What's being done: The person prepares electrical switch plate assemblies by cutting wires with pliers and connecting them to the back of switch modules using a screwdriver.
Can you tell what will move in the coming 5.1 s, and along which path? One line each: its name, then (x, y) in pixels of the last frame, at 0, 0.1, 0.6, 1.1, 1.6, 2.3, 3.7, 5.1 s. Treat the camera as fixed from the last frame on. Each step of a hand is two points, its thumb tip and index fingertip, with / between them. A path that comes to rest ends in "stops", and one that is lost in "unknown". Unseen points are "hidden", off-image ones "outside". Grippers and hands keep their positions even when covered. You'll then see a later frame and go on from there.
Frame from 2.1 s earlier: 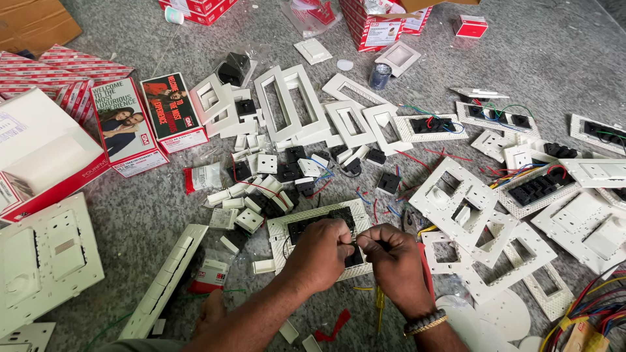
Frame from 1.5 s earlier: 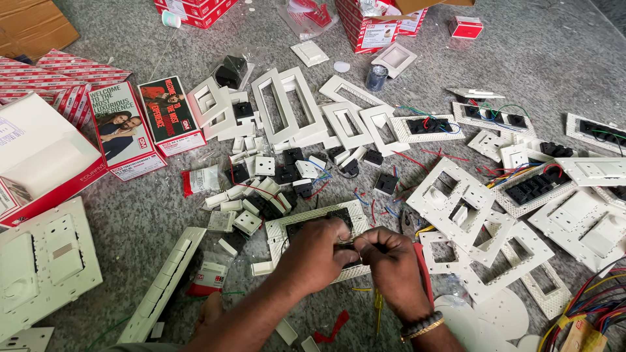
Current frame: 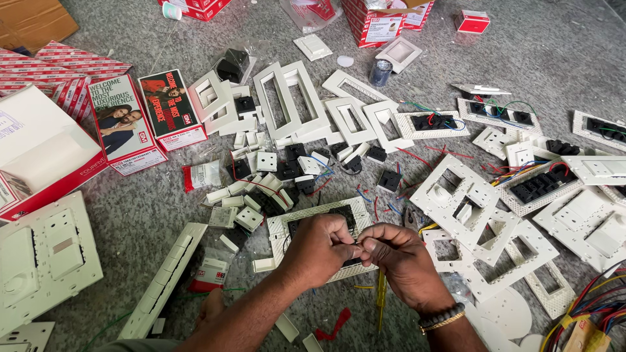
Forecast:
yellow screwdriver: (380, 294) (380, 294) (380, 294) (380, 294) (378, 306) (327, 262) (320, 260) (317, 263)
white switch plate with two rows of black modules: (321, 240) (321, 240) (321, 240) (324, 251) (323, 251) (314, 252) stops
left hand: (357, 250)/(343, 251) (357, 250)/(343, 249) (360, 250)/(352, 247) (312, 258)/(312, 259) (298, 267)/(298, 261) (297, 270)/(304, 260) (301, 271)/(307, 264) (305, 272)/(305, 263)
right hand: (371, 241)/(363, 239) (367, 244)/(359, 241) (368, 237)/(366, 246) (372, 256)/(375, 255) (374, 273)/(392, 253) (338, 257)/(332, 237) (324, 261)/(313, 235) (320, 267)/(309, 239)

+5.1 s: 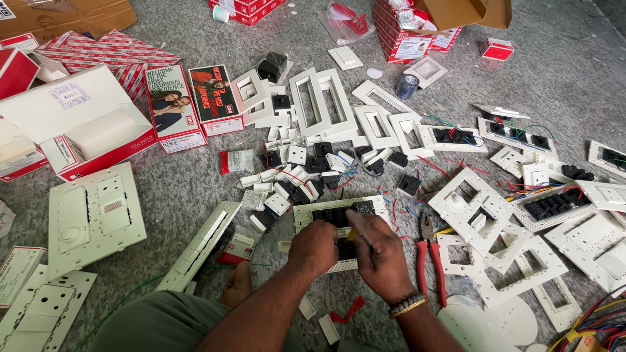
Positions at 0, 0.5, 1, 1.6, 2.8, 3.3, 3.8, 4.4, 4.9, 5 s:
left hand: (331, 251)/(332, 243) (330, 251)/(331, 246) (331, 250)/(332, 248) (335, 248)/(334, 248) (338, 248)/(333, 239) (355, 236)/(355, 230) (356, 239)/(353, 229) (352, 241)/(345, 232) (334, 260)/(349, 245) (333, 261)/(330, 244)
right hand: (351, 241)/(345, 215) (363, 241)/(353, 212) (360, 238)/(351, 213) (359, 240)/(350, 213) (358, 234)/(356, 208) (363, 228)/(359, 213) (359, 234)/(350, 211) (351, 236)/(358, 226) (343, 234)/(363, 233) (350, 232)/(362, 226)

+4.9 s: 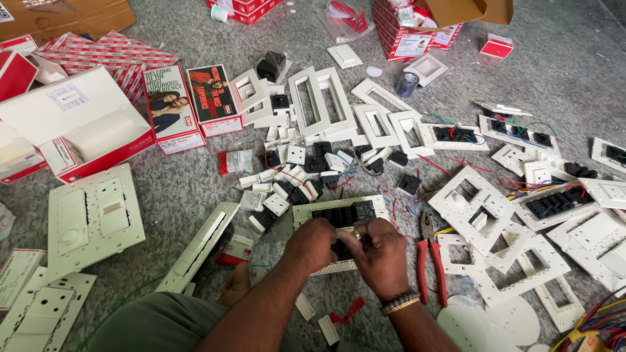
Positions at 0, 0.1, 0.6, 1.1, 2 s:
yellow screwdriver: (357, 235) (357, 231) (359, 231) (381, 274) (406, 296)
left hand: (333, 261)/(347, 247) (331, 262)/(329, 246) (333, 260)/(325, 241) (305, 246)/(306, 238) (324, 249)/(320, 243)
right hand: (341, 235)/(361, 234) (347, 233)/(359, 227) (350, 238)/(354, 229) (383, 244)/(388, 244) (335, 268)/(339, 269)

